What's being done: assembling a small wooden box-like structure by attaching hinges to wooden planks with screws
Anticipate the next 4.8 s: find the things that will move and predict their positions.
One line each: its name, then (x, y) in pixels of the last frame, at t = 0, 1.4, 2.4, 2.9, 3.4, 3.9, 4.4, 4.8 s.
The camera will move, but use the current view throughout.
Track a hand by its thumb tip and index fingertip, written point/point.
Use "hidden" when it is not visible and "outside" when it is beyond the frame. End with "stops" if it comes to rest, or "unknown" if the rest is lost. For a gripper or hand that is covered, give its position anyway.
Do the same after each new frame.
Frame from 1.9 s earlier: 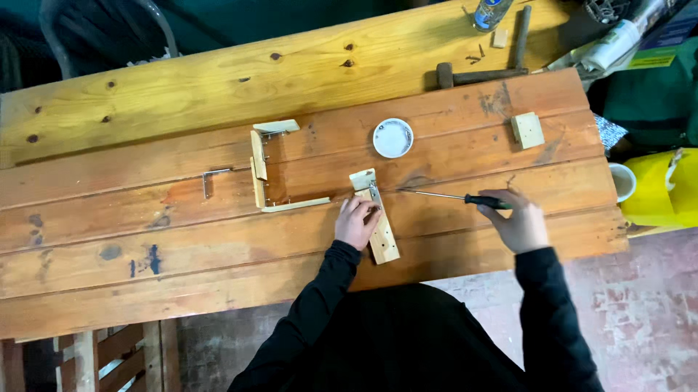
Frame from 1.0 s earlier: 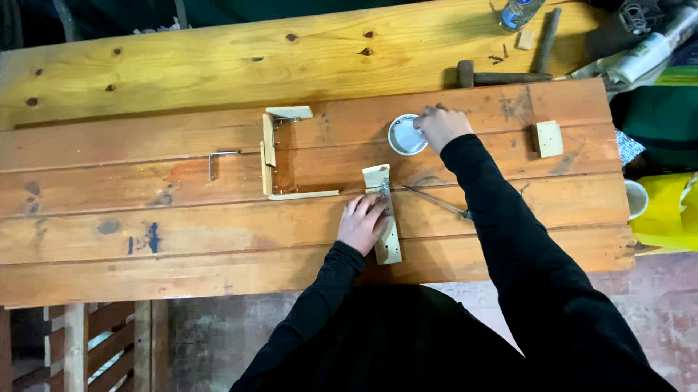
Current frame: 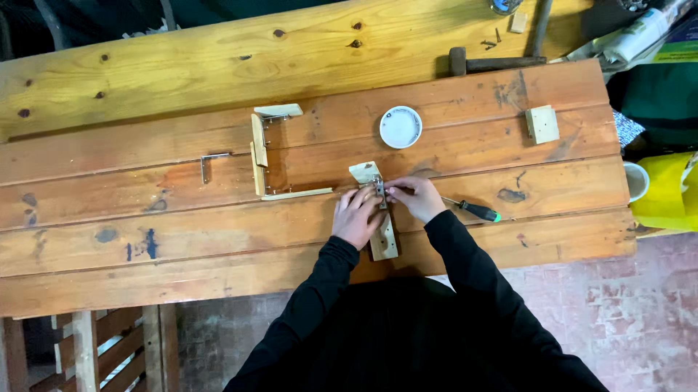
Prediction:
screwdriver with black and green handle: (456, 204) (456, 204) (456, 204) (453, 203) (445, 180) (404, 186) (395, 186) (393, 174)
left hand: (383, 214)/(380, 201) (384, 213)/(379, 203) (375, 196)/(377, 188) stops
right hand: (388, 191)/(385, 187) (382, 190)/(384, 188) (380, 187)/(388, 187) (464, 219)/(470, 194) (451, 180)/(455, 168) (403, 187)/(409, 179) (395, 192)/(389, 177) (382, 181)/(405, 160)

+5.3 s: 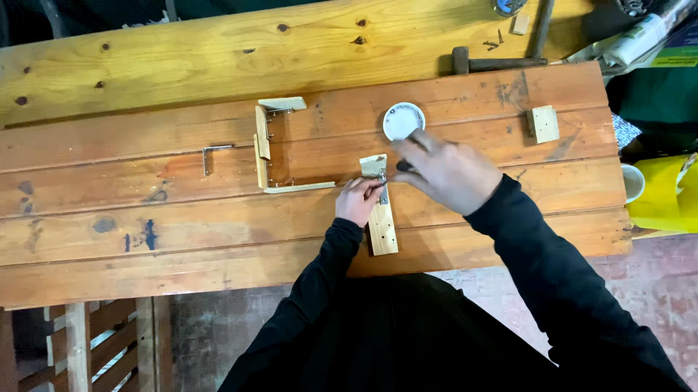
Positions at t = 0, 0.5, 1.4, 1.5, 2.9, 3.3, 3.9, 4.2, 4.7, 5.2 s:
screwdriver with black and green handle: (400, 168) (399, 161) (393, 175) (391, 177) (397, 175) (464, 191) stops
long and short wooden planks joined by a metal bracket: (381, 207) (380, 208) (378, 207) (379, 207) (377, 206) (379, 205) (379, 204) (378, 203) (397, 191) (401, 193)
left hand: (382, 191)/(379, 186) (382, 190)/(376, 185) (381, 190)/(378, 183) (380, 190)/(378, 184) (381, 190)/(378, 182) (377, 198)/(372, 184) (395, 257)/(361, 220) (390, 253)/(366, 214) (365, 227)/(369, 209) (348, 226)/(352, 218)
right hand: (393, 176)/(401, 153) (397, 181)/(391, 165) (392, 169)/(414, 165) (394, 187)/(394, 162) (402, 163)/(422, 157) (475, 201)/(482, 189) (392, 173)/(375, 159) (391, 180)/(392, 160) (426, 209)/(436, 196) (424, 210)/(431, 205)

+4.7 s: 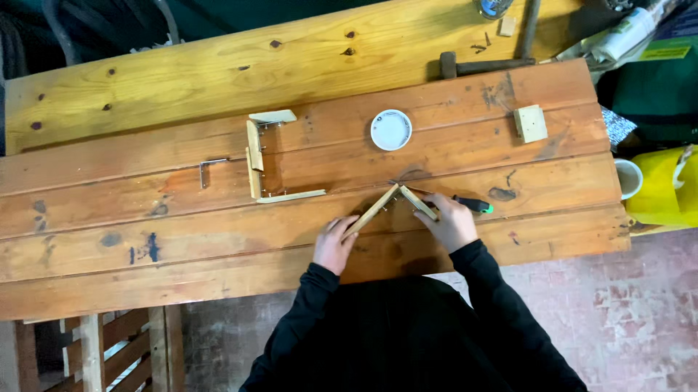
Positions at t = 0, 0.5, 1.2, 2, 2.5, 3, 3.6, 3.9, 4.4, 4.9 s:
long and short wooden planks joined by a metal bracket: (386, 197) (389, 199) (326, 94) (328, 106) (326, 105) stops
small wooden block with holes: (531, 123) (531, 123) (531, 123) (531, 123) (531, 123) (531, 123) (531, 123) (528, 121) (396, 196) (366, 211)
left hand: (357, 234)/(359, 216) (339, 233)/(342, 225) (274, 99)/(279, 95) (284, 106)/(289, 102) (289, 118)/(288, 108) (287, 118)/(285, 106) (256, 136)/(253, 122) (370, 242)/(376, 225) (382, 216)/(371, 193) (355, 227)/(352, 222)
right hand: (416, 214)/(425, 200) (413, 215)/(420, 209) (355, 125)/(362, 118) (357, 135)/(365, 127) (356, 134)/(362, 126) (356, 133)/(361, 125) (411, 137)/(420, 133) (515, 141)/(534, 135) (410, 212)/(412, 189) (379, 223)/(374, 201)

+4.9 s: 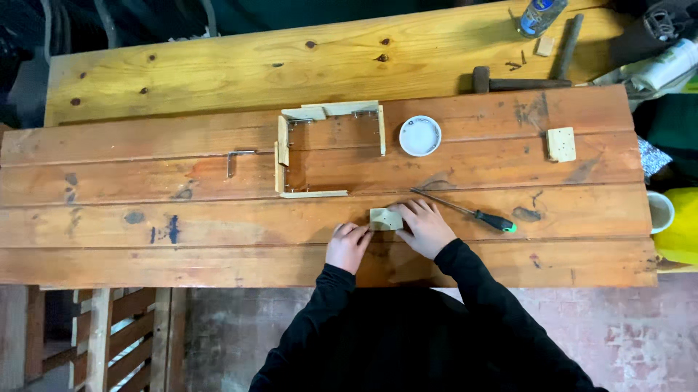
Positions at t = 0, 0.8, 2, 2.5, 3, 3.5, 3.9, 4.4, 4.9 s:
small wooden block with holes: (385, 219) (380, 210) (380, 210) (390, 213) (393, 209) stops
metal L-shaped bracket: (231, 156) (231, 149) (360, 219) (381, 223) (385, 209) stops
left hand: (371, 233)/(368, 228) (232, 170)/(230, 169) (347, 234)/(345, 229) (369, 230)/(362, 231) (386, 225)/(378, 213) (389, 215)/(382, 205) stops
right hand: (396, 232)/(393, 210) (258, 163)/(256, 157) (384, 221)/(385, 216) (396, 228)/(396, 225) (393, 227)/(398, 218) (394, 221)/(394, 210) stops

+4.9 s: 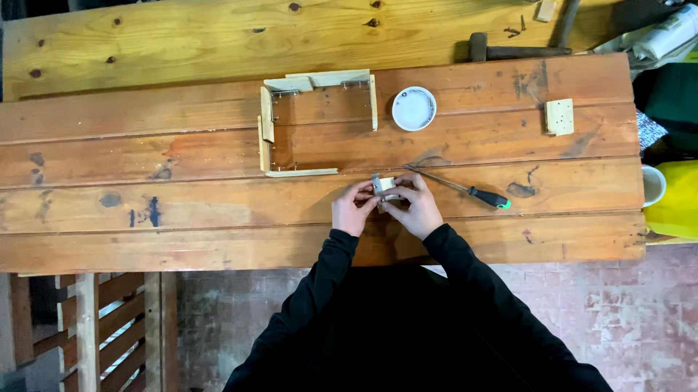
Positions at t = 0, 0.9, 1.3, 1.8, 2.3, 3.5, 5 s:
right hand: (385, 203)/(386, 193) (385, 203)/(383, 192) (384, 203)/(383, 194) (398, 177)/(400, 167) (434, 110)/(433, 110) (422, 98)/(429, 99) (387, 198)/(385, 195)

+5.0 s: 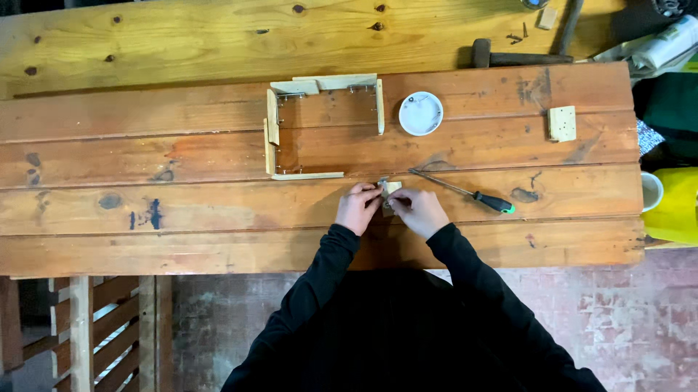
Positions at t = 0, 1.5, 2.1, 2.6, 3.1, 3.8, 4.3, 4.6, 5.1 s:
screwdriver with black and green handle: (468, 193) (468, 193) (479, 197) (458, 192) (383, 224) hidden hidden hidden (398, 273)
small wooden block with holes: (393, 193) (390, 175) (392, 184) (392, 183) (391, 183) (390, 196) stops
metal L-shaped bracket: (384, 188) (380, 171) (382, 174) stops
right hand: (393, 202)/(391, 199) (390, 187)/(391, 187) (486, 211)/(488, 196) (455, 175)/(463, 165) (412, 182)/(419, 172) (385, 188)/(389, 182) (404, 188)/(394, 182) (373, 198)/(396, 185) (395, 197)/(397, 177)

